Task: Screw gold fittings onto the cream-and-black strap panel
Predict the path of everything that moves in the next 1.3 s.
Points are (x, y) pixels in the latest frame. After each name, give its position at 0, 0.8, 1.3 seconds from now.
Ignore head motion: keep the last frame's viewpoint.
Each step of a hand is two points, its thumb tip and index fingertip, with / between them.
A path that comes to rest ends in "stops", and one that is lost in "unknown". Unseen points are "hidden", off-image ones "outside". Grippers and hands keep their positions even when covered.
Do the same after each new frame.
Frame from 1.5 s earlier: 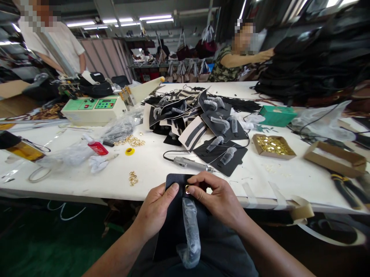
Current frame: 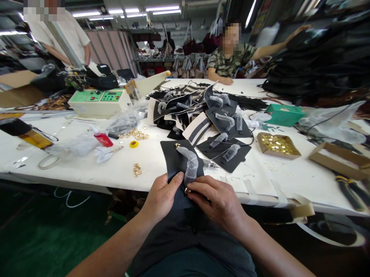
right hand: (192, 194)/(187, 187) (187, 192)/(186, 192) (185, 194)/(186, 195)

